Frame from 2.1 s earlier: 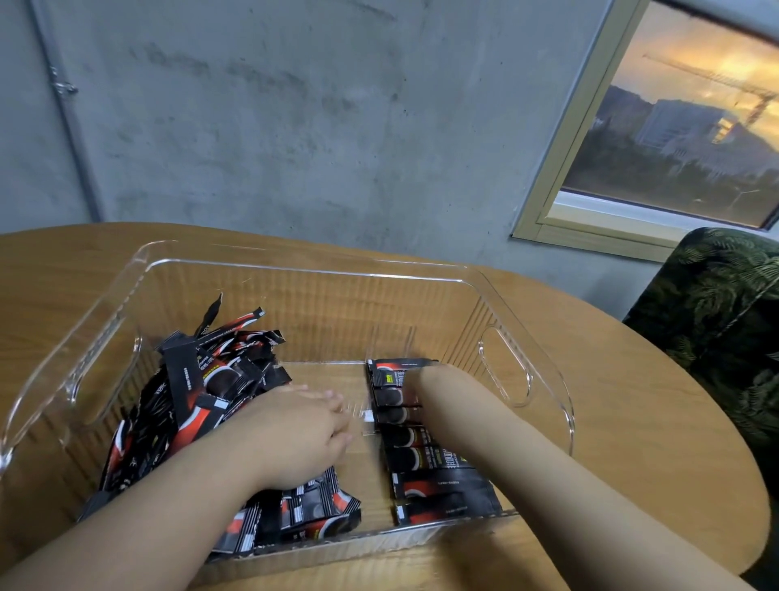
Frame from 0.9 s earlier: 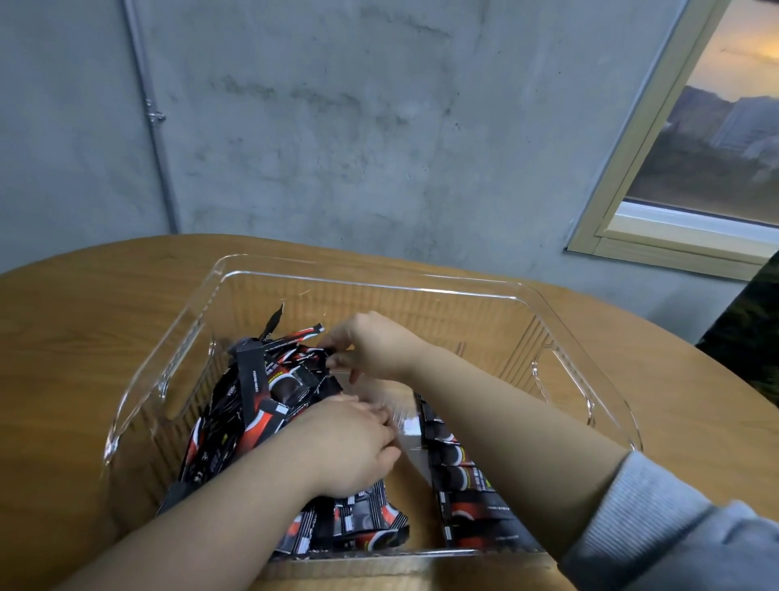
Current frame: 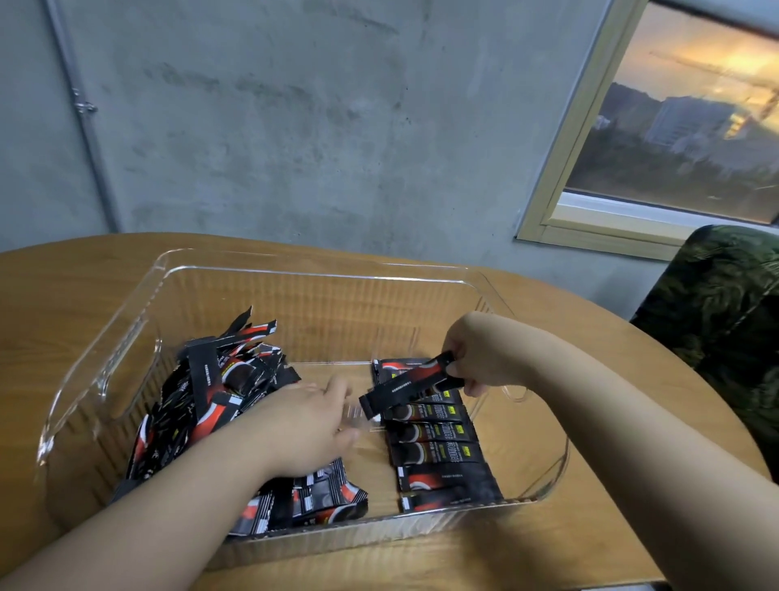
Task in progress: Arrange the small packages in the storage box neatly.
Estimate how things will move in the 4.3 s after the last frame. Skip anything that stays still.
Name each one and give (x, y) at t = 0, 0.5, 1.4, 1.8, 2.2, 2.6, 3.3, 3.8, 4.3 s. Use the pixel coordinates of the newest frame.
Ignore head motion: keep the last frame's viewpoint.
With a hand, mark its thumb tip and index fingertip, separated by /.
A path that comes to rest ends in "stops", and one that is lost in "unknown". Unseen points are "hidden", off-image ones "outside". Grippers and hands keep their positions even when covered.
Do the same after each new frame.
black and red coffee stick packet: (408, 385) (383, 401) (375, 397) (361, 378) (370, 366) (374, 367) stops
black and red coffee stick packet: hidden hidden hidden (421, 390) (419, 406) (429, 440) (421, 446) (418, 433) (417, 433)
black and red coffee stick packet: hidden hidden hidden (461, 415) (442, 440) hidden hidden hidden hidden
left hand: (366, 427)/(350, 391) (380, 434)/(357, 393) (376, 422)/(359, 421) (356, 380)/(348, 401) stops
right hand: (454, 375)/(449, 373) (427, 385)/(425, 395) (398, 393)/(405, 396) (442, 395)/(456, 395) (443, 408)/(442, 403) (445, 431)/(440, 420) (442, 438)/(416, 420) (433, 439)/(421, 421) (444, 420)/(425, 419)

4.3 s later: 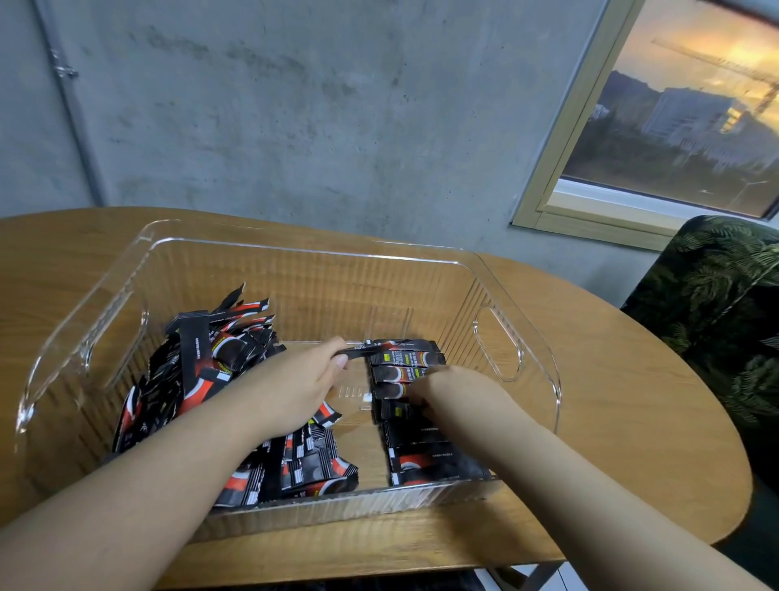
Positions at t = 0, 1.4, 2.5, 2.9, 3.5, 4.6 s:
black and red coffee stick packet: (368, 350) hidden hidden hidden hidden (362, 398)
black and red coffee stick packet: hidden (417, 435) (423, 445) (423, 456) (429, 455) (429, 455)
left hand: (345, 356)/(338, 379) (363, 409)/(387, 402) (363, 407)/(390, 405) (362, 405)/(388, 407) (351, 384)/(357, 394) (349, 368)/(338, 379)
right hand: (436, 399)/(416, 398) (427, 439)/(426, 413) (431, 443)/(412, 414) (428, 438)/(414, 422) (438, 421)/(425, 422) (387, 384)/(378, 398)

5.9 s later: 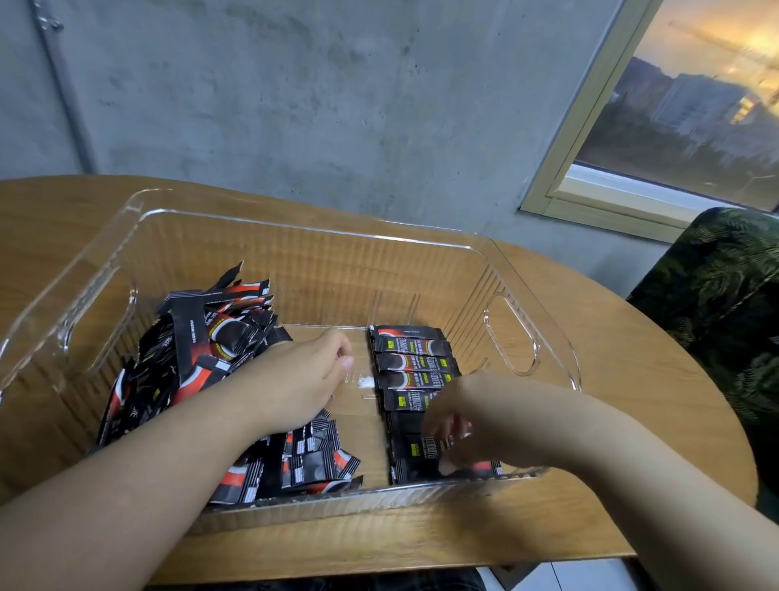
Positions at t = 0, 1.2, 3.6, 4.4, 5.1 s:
black and red coffee stick packet: hidden (332, 458) (431, 441) stops
left hand: (352, 350)/(349, 363) (329, 353)/(343, 344) (361, 345)/(345, 374) stops
right hand: (435, 457)/(414, 429) (335, 457)/(336, 432) (467, 463)/(448, 468) (423, 441)/(406, 444) (428, 424)/(397, 420)

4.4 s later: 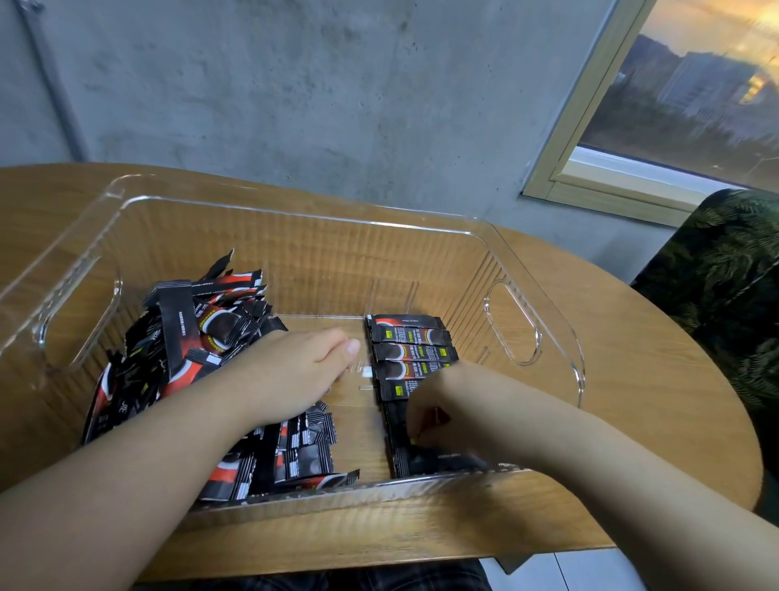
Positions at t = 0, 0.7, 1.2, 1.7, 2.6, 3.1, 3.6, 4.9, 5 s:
black and red coffee stick packet: hidden hidden hidden hidden hidden hidden (308, 405) (349, 327) (341, 326)
left hand: (354, 337)/(342, 369) (356, 337)/(342, 369) (356, 338)/(343, 370) (354, 346)/(342, 369) (349, 363)/(353, 365) (347, 360)/(353, 363) (319, 339)/(329, 317) (334, 314)/(331, 340) (333, 314)/(330, 340)
right hand: (421, 432)/(404, 436) (427, 416)/(394, 411) (439, 424)/(424, 423) (433, 409)/(411, 402) (435, 391)/(419, 389) (409, 342)/(381, 338) (306, 424)/(316, 414) (353, 334)/(339, 308) (349, 327)/(339, 314)

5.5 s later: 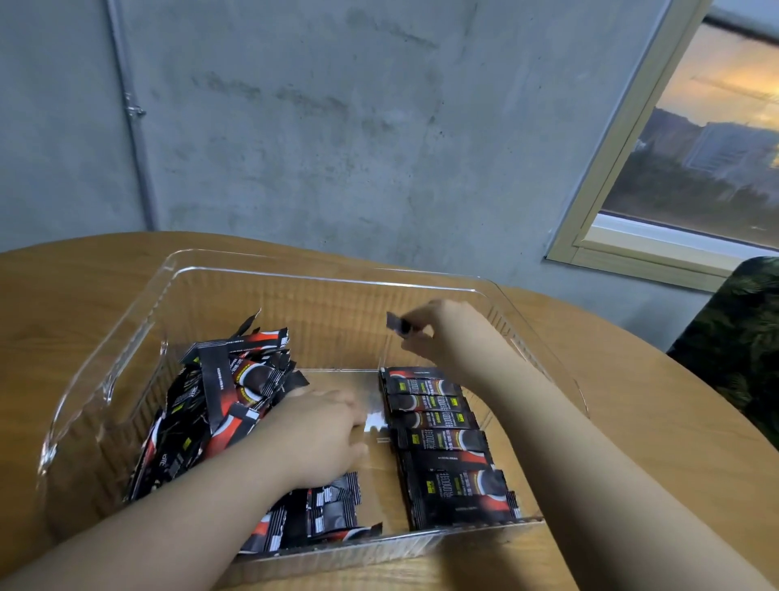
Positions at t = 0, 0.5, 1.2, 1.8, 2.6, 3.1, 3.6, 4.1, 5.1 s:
black and red coffee stick packet: (408, 327) (390, 398) (424, 399) stops
black and red coffee stick packet: hidden hidden (344, 471) (380, 419) (379, 406) (419, 390) (420, 436) (419, 441) (428, 451)
black and red coffee stick packet: hidden hidden hidden hidden (402, 387) (428, 374) (426, 405) (419, 404) (419, 404)
left hand: (371, 435)/(363, 415) (351, 421)/(361, 401) (341, 396)/(351, 380) (376, 431)/(376, 399) (371, 426)/(357, 394) (371, 426)/(360, 391) (373, 430)/(359, 395) (379, 448)/(394, 436) (375, 448)/(408, 416)
right hand: (403, 336)/(409, 340) (402, 412)/(395, 412) (348, 473)/(344, 485) (387, 398)/(387, 415) (439, 399)/(417, 379) (460, 387)/(449, 370) (466, 431)/(453, 385) (469, 439)/(438, 395) (451, 432)/(434, 403)

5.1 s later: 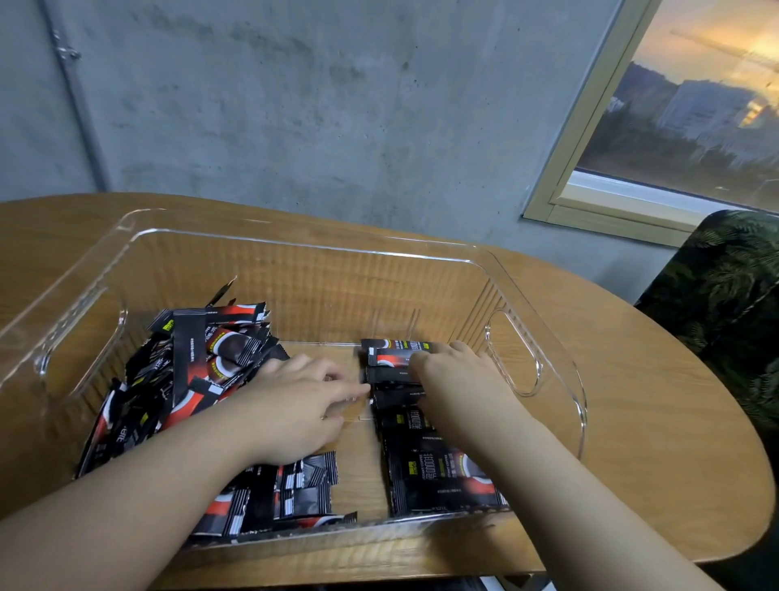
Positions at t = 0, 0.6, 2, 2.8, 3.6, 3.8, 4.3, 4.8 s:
black and red coffee stick packet: hidden hidden (381, 384) (404, 356) (411, 360) (411, 360) hidden hidden
black and red coffee stick packets: hidden hidden hidden hidden (303, 476) (301, 476) (345, 428) (362, 381)
left hand: (352, 402)/(384, 371) (351, 406)/(378, 367) (354, 368)/(322, 398) (346, 348)/(337, 382) (327, 366)/(336, 375) (327, 367)/(336, 375) (357, 355)/(344, 392) (364, 402)/(339, 405)
right hand: (427, 384)/(410, 357) (425, 367)/(370, 334) (423, 359)/(411, 371) (396, 372)/(403, 373) (332, 475)/(336, 454) (290, 490)/(302, 464) (368, 391)/(370, 401) (386, 348)/(394, 358)

